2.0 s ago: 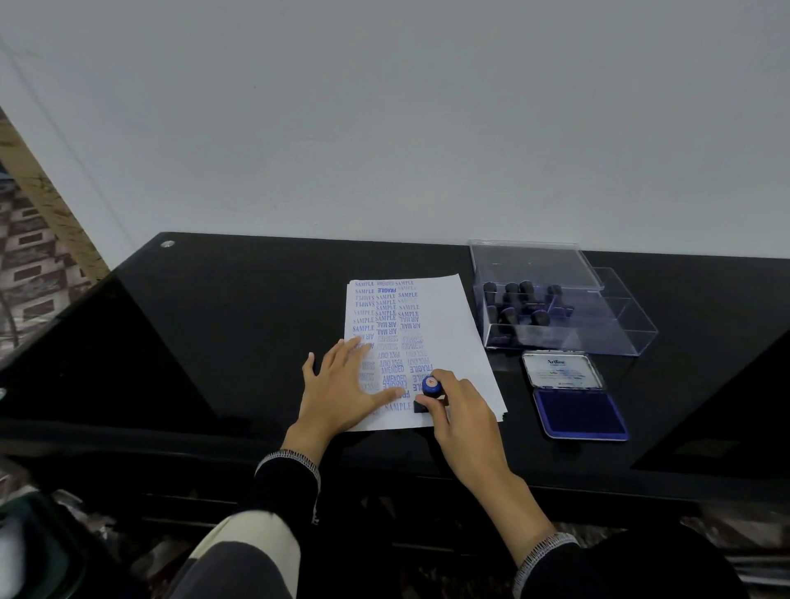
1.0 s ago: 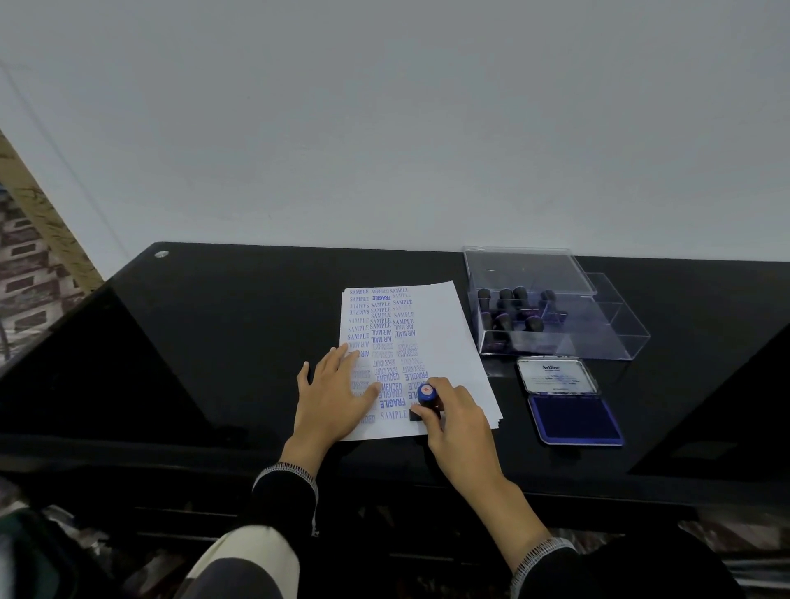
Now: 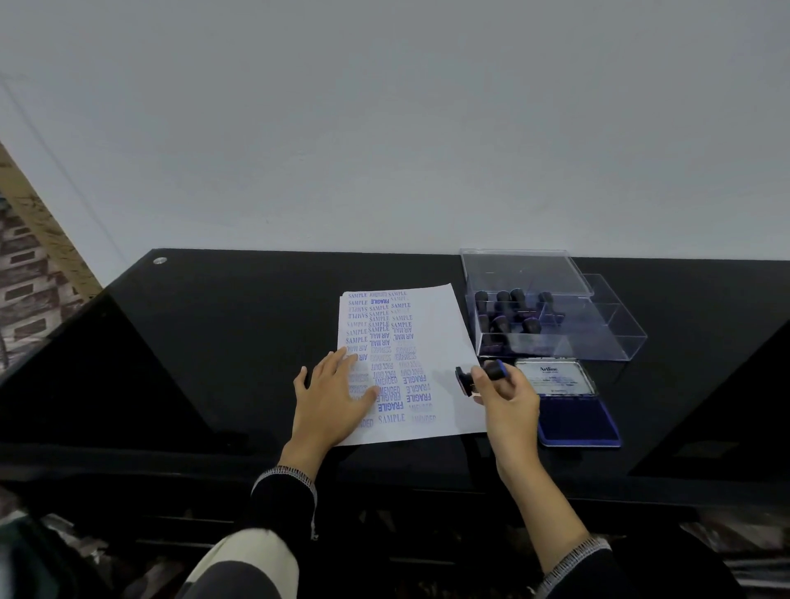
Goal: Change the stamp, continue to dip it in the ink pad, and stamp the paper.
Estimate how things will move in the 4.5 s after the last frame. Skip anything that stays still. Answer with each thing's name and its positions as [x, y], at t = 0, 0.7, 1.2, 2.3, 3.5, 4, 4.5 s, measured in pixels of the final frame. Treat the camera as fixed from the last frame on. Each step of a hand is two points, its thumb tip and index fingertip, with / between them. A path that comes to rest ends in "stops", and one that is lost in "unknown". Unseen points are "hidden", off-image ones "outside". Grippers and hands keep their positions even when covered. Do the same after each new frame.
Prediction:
black rubber stamp with blue top: [481, 375] [487, 380] [527, 380] [585, 386] stops
left hand: [375, 381]/[354, 350] [376, 381]/[354, 350] [377, 386]/[366, 368] [526, 405]/[492, 371] [374, 358]/[342, 345] [361, 351]/[348, 342] [361, 353]/[347, 337]
right hand: [476, 366]/[480, 367] [496, 365]/[493, 362] [535, 365]/[533, 364] [576, 380]/[575, 382] [571, 388]/[572, 388] [568, 380]/[571, 384] [572, 386]/[572, 388]

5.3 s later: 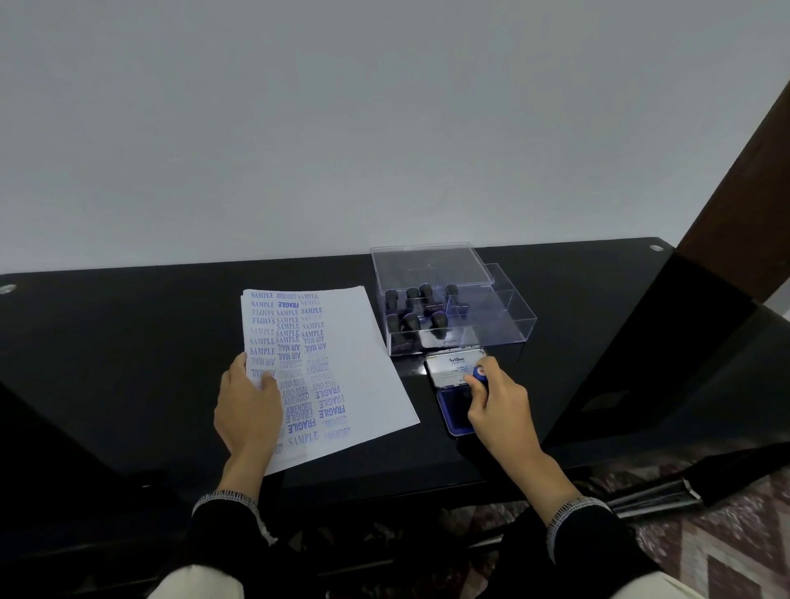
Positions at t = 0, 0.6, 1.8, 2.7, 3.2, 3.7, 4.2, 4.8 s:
black rubber stamp with blue top: [479, 375] [476, 376] [334, 306] [310, 307] stops
stack of stamped white paper: [321, 372] [315, 401] [318, 409] stops
left hand: [267, 371]/[249, 355] [258, 401]/[238, 371] [285, 348]/[285, 326] [294, 340]/[292, 315] [295, 339]/[293, 316] [292, 341]/[280, 319] [255, 353]/[208, 333] [254, 353]/[213, 333]
right hand: [473, 380]/[474, 379] [464, 370]/[462, 370] [335, 299]/[336, 300] [304, 302]/[312, 295] [306, 305]/[315, 294] stops

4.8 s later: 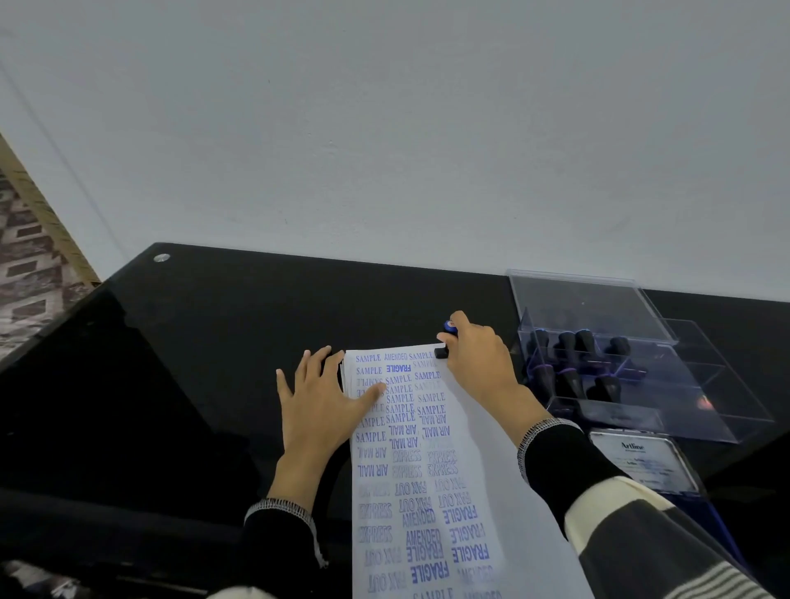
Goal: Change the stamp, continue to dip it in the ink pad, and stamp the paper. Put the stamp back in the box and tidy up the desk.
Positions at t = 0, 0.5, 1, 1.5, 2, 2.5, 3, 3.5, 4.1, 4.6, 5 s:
black rubber stamp with blue top: [448, 340] [449, 340] [449, 341] [449, 341] [449, 341] [457, 338] [499, 331] [488, 342] [699, 400] [720, 346] [667, 336]
left hand: [381, 379]/[339, 344] [381, 380]/[341, 345] [381, 380]/[343, 347] [382, 380]/[343, 347] [382, 380]/[342, 348] [380, 379]/[343, 346] [380, 379]/[340, 345] [382, 381]/[345, 339] [487, 414]/[487, 396] [554, 436]/[554, 386] [551, 433]/[554, 385]
right hand: [445, 337]/[452, 319] [446, 337]/[453, 324] [446, 335]/[452, 326] [447, 337]/[453, 328] [448, 337]/[452, 327] [453, 334]/[459, 330] [510, 323]/[506, 324] [488, 340]/[491, 333] [699, 404]/[705, 393] [725, 346]/[732, 333] [662, 332]/[666, 331]

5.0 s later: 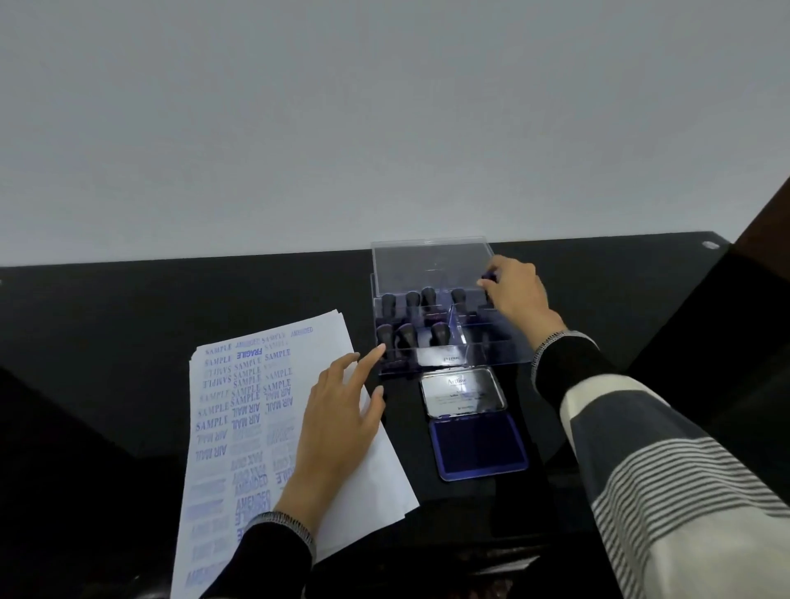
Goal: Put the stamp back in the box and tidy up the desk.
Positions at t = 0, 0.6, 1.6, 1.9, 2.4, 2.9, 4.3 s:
black rubber stamp with blue top: [489, 282] [483, 290] [481, 300] stops
blue ink pad with white lid: [470, 421] [470, 421] [464, 418] [451, 426] [352, 366] [331, 390] [523, 309]
left hand: [379, 385]/[376, 342] [375, 386]/[373, 340] [384, 400]/[389, 396] [396, 419]/[401, 414] [305, 392]/[320, 371] [282, 395]/[299, 375] [421, 420]/[377, 342]
right hand: [482, 278]/[487, 277] [488, 287]/[492, 286] [501, 391]/[502, 394] [490, 393]/[485, 393] [396, 367]/[393, 349] [372, 387]/[357, 374] [552, 309]/[565, 294]

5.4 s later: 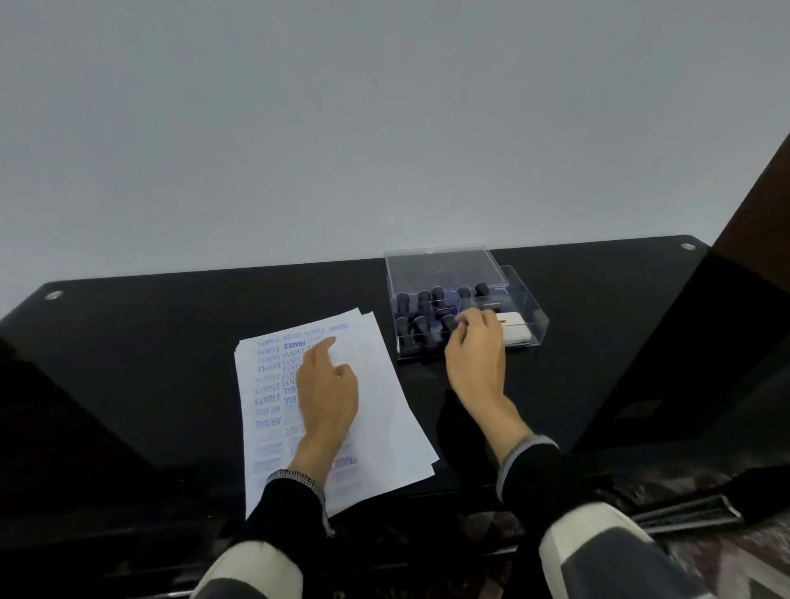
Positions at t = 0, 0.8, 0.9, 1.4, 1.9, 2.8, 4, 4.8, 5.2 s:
stack of stamped white paper: [323, 403] [308, 373] [295, 329] [299, 291] [336, 320] [335, 310] stops
left hand: [339, 365]/[330, 336] [244, 349]/[248, 332] [226, 312]/[228, 289] [252, 330]/[242, 303] [285, 338]/[276, 324] [377, 290]/[391, 280] [421, 271]/[416, 270] [403, 338]/[406, 332] [405, 339]/[409, 334]
right hand: [460, 320]/[456, 316] [369, 362]/[369, 353] [364, 326]/[366, 315] [381, 327]/[381, 319] [450, 333]/[447, 321] [475, 352]/[470, 325] [474, 345]/[467, 325] [509, 330]/[504, 321] [511, 327]/[506, 321]

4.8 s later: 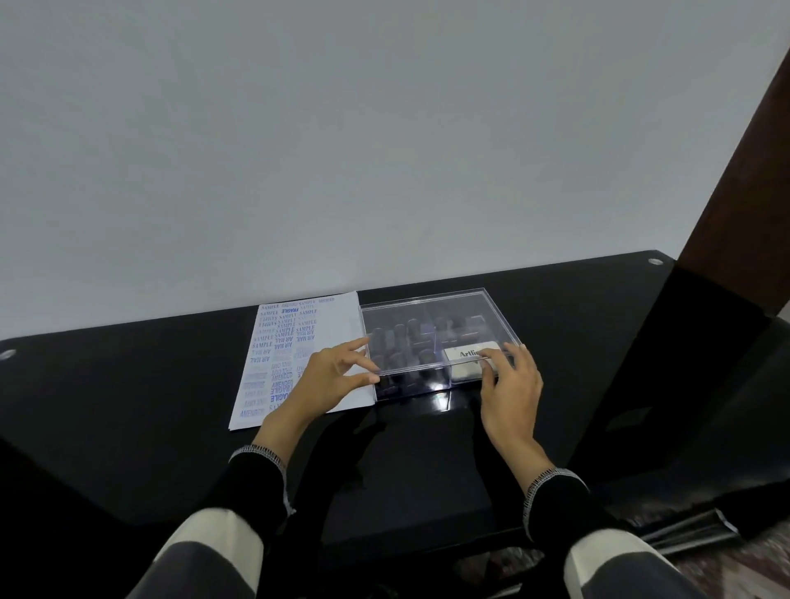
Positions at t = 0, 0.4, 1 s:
clear plastic box with hinged lid: [441, 346] [441, 347] [432, 325]
left hand: [378, 380]/[381, 374] [380, 382]/[384, 375] [316, 386]/[305, 373]
right hand: [486, 363]/[481, 354] [487, 360]/[483, 354] [427, 352]/[429, 331]

